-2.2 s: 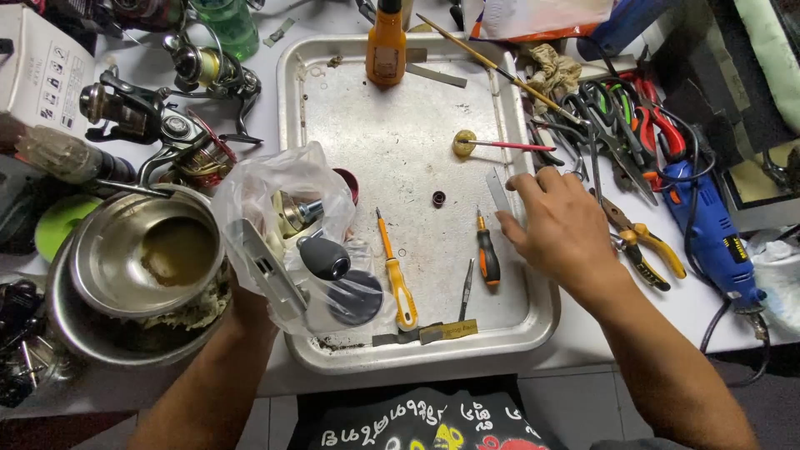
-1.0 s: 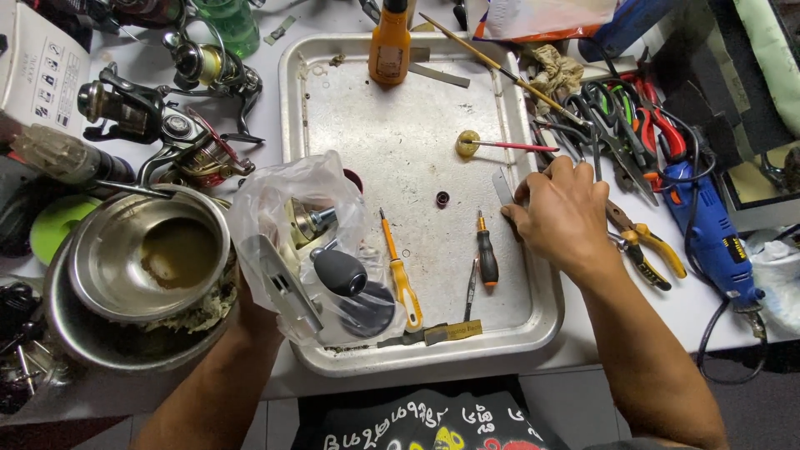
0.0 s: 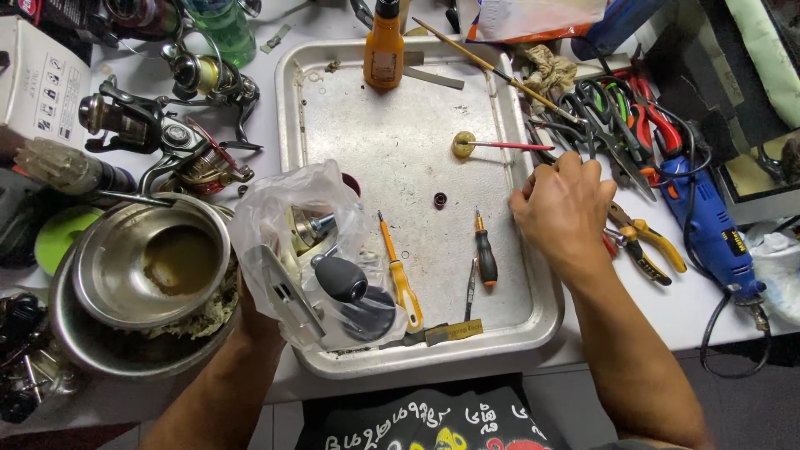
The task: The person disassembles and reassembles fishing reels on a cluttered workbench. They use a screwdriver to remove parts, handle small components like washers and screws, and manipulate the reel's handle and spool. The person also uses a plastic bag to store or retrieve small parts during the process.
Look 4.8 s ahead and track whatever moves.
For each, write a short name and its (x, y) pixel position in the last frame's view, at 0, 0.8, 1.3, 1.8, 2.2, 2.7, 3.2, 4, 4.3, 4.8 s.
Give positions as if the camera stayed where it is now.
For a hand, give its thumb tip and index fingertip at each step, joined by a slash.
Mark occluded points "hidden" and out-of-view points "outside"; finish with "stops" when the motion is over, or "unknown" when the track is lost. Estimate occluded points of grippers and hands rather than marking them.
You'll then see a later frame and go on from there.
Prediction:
clear plastic bag of reel parts: (312, 256) (305, 255) (302, 254) (300, 248) (298, 251) (307, 250) (314, 245) (335, 237) (436, 256) (470, 260)
small steel ruler: (516, 175) (528, 197) stops
black and orange screwdriver: (485, 252) (485, 252) (511, 218) (566, 192) (569, 193) (569, 193) (569, 193) (569, 193) hidden hidden
metal tweezers: (471, 289) (471, 289) (471, 289) (471, 289) (467, 270) hidden hidden hidden hidden hidden
small dark red cap: (440, 200) (440, 200) (440, 200) (440, 200) (440, 200) (440, 200) (440, 200) (450, 194) (499, 176) (523, 173)
left hand: (270, 223)/(291, 206) (268, 234)/(289, 212) (250, 222)/(285, 184) (255, 228)/(298, 181) (256, 238)/(287, 185) (276, 222)/(321, 186) (325, 216)/(341, 197) (331, 217)/(336, 172) (444, 258)/(424, 207) (510, 237)/(462, 212)
right hand: (522, 193)/(535, 199) (501, 219)/(524, 221) (504, 238)/(523, 244) (565, 200)/(586, 198) (460, 284)/(484, 285) (571, 210)/(594, 216) (559, 230)/(564, 225) (450, 210)/(451, 190) (501, 194)/(490, 180) (523, 186)/(509, 168)

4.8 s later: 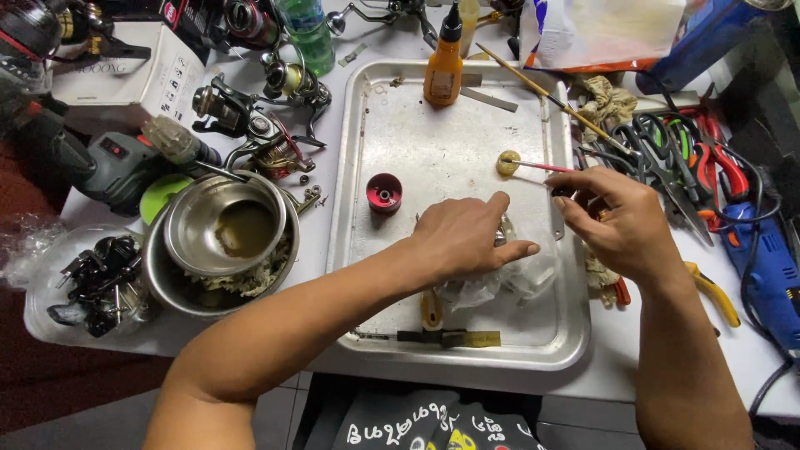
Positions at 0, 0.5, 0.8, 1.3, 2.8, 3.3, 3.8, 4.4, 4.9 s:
clear plastic bag of reel parts: (498, 269) (470, 269) stops
black and silver spinning reel: (226, 110) (226, 110) (233, 118) (242, 102) (252, 67) (251, 81) (245, 76) (249, 79) (242, 74)
spinning reel with yellow line: (295, 82) (295, 82) (295, 82) (295, 82) (295, 82) (295, 82) (295, 82) (284, 76) (279, 75)
left hand: (538, 248)/(495, 221) (260, 86)/(212, 55) (259, 99)/(237, 94) (259, 93)/(239, 90) (273, 48)/(226, 23) (268, 62)/(228, 50) (245, 59)/(239, 50) (249, 69)/(246, 52) (244, 61)/(235, 46)
right hand: (559, 203)/(547, 184) (559, 206)/(548, 182) (560, 204)/(549, 183) (562, 203)/(551, 183) (557, 205)/(548, 185) (551, 207)/(544, 187) (551, 198)/(536, 190) (284, 88)/(290, 77) (292, 62)/(298, 88)

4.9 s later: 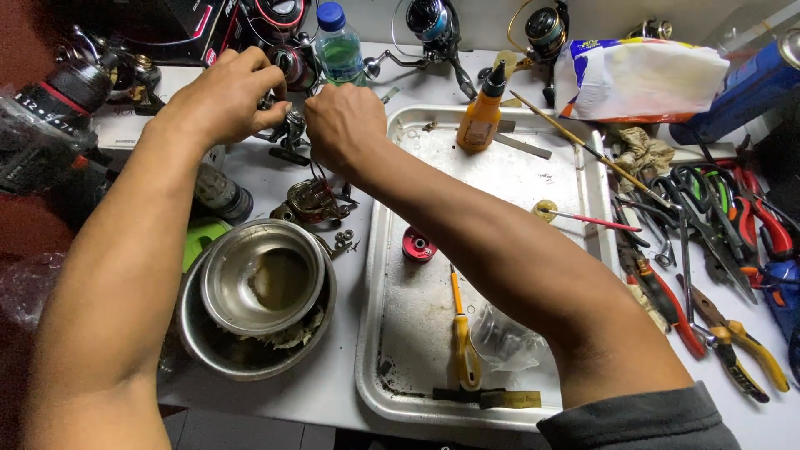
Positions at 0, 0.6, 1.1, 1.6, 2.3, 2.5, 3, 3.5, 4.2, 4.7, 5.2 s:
black and silver spinning reel: (282, 122) (276, 123) (290, 127) (285, 129) (282, 136) (272, 124) (267, 131) (267, 131) (272, 126) (264, 129) (264, 129)
spinning reel with yellow line: (319, 124) (313, 121) (315, 126) hidden hidden hidden (318, 150) (324, 137) (321, 130) (329, 120) (326, 124)
left hand: (285, 109)/(276, 94) (277, 112)/(270, 91) (286, 124)/(275, 101) (287, 153)/(295, 106) (280, 162)/(290, 121) (290, 119)/(277, 96) (280, 65)/(268, 52) (305, 76)/(266, 49) (296, 138)/(264, 104) (277, 82)/(238, 40) (162, 65)/(156, 82)
right hand: (332, 109)/(337, 136) (324, 123)/(350, 130) (338, 116)/(348, 139) (325, 116)/(336, 143) (324, 112)/(333, 137) (326, 116)/(334, 137) (332, 118)/(338, 151) (352, 136)/(344, 137) (340, 118)/(345, 139) (346, 123)/(358, 156) (353, 119)/(360, 143)

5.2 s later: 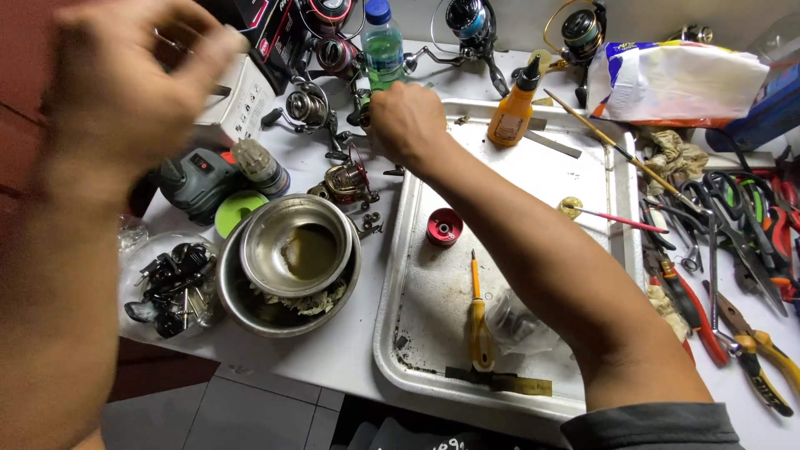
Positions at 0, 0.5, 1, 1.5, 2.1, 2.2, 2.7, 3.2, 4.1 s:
spinning reel with yellow line: (365, 110) (369, 115) (378, 112) (384, 116) (381, 117) (380, 117) (387, 114) (377, 115) (383, 126)
left hand: (237, 35)/(229, 51) (312, 123)/(275, 97) (341, 101)/(297, 72) (332, 107)/(312, 80) (320, 133)/(319, 80) (323, 135)/(320, 69) (377, 138)/(379, 99) (366, 129)/(377, 103) (373, 137)/(386, 118)
right hand: (391, 105)/(395, 129) (383, 120)/(391, 88) (383, 115)/(399, 94) (401, 110)/(413, 92) (390, 120)/(407, 95) (394, 119)/(408, 98) (409, 137)/(422, 125) (389, 154)/(399, 144) (383, 185)/(391, 184)

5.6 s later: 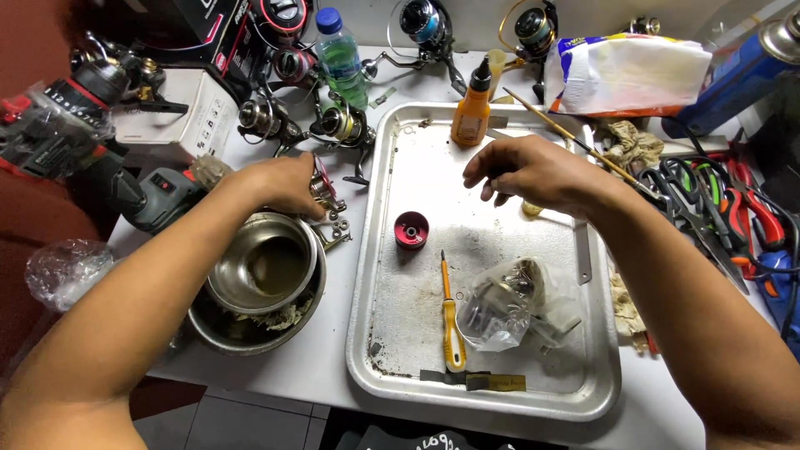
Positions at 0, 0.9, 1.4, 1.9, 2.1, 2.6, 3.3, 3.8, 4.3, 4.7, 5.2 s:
red and gold spinning reel: (320, 194) (293, 140) (385, 235) (441, 233) (427, 235) (426, 238) (416, 231) (424, 236) (428, 237) (421, 232) (422, 231)
left hand: (324, 220)/(300, 174) (321, 181)/(276, 120) (365, 249)/(422, 227) (441, 216)/(455, 207) (428, 222)/(444, 205) (437, 230)/(441, 208) (428, 227)/(429, 211) (446, 242)/(443, 213) (448, 247)/(449, 218) (443, 239)/(442, 211) (443, 240)/(438, 208)
right hand: (501, 188)/(469, 176) (517, 210)/(520, 201) (514, 228)/(514, 219) (483, 282)/(498, 257) (473, 268)/(471, 254) (463, 274)/(465, 260) (455, 264)/(453, 249) (452, 271)/(459, 264) (458, 277)/(477, 282) (448, 304)/(476, 288) (453, 279)/(464, 264)

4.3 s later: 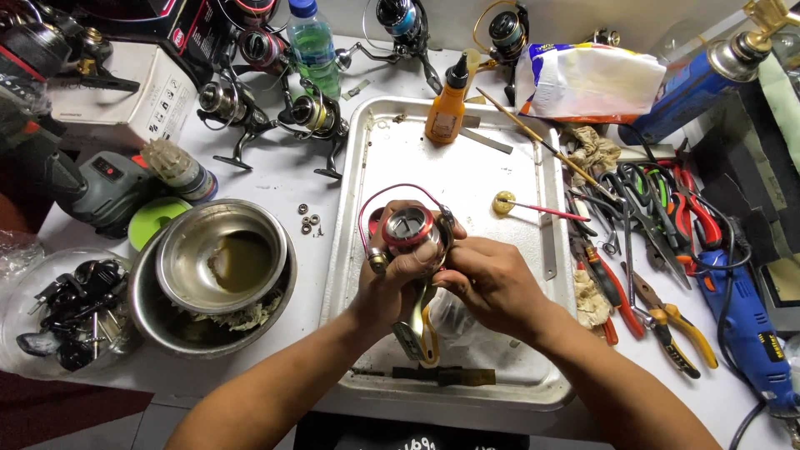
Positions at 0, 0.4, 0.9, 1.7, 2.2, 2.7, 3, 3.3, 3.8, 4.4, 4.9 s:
red and gold spinning reel: (409, 235) (402, 230) (403, 228) (400, 219) (374, 196) (399, 203) (424, 199) (420, 199) (405, 187) (406, 189) (443, 198)
left hand: (431, 245)/(430, 216) (426, 237)/(424, 209) (426, 238)/(419, 205) (437, 235)/(375, 168) (404, 194)/(345, 162) (365, 174)/(391, 170) (384, 186)/(396, 180) (377, 193)/(406, 180) (403, 203)/(400, 184) (406, 189)/(401, 185) (433, 215)/(428, 191)
right hand: (438, 275)/(456, 280) (427, 303)/(454, 286) (433, 277)/(443, 262) (460, 259)/(451, 259) (440, 192)/(435, 201) (462, 198)/(450, 199) (494, 205)/(478, 203) (487, 208)/(470, 206) (457, 222)/(460, 183) (438, 223)/(439, 218) (462, 239)/(464, 235)

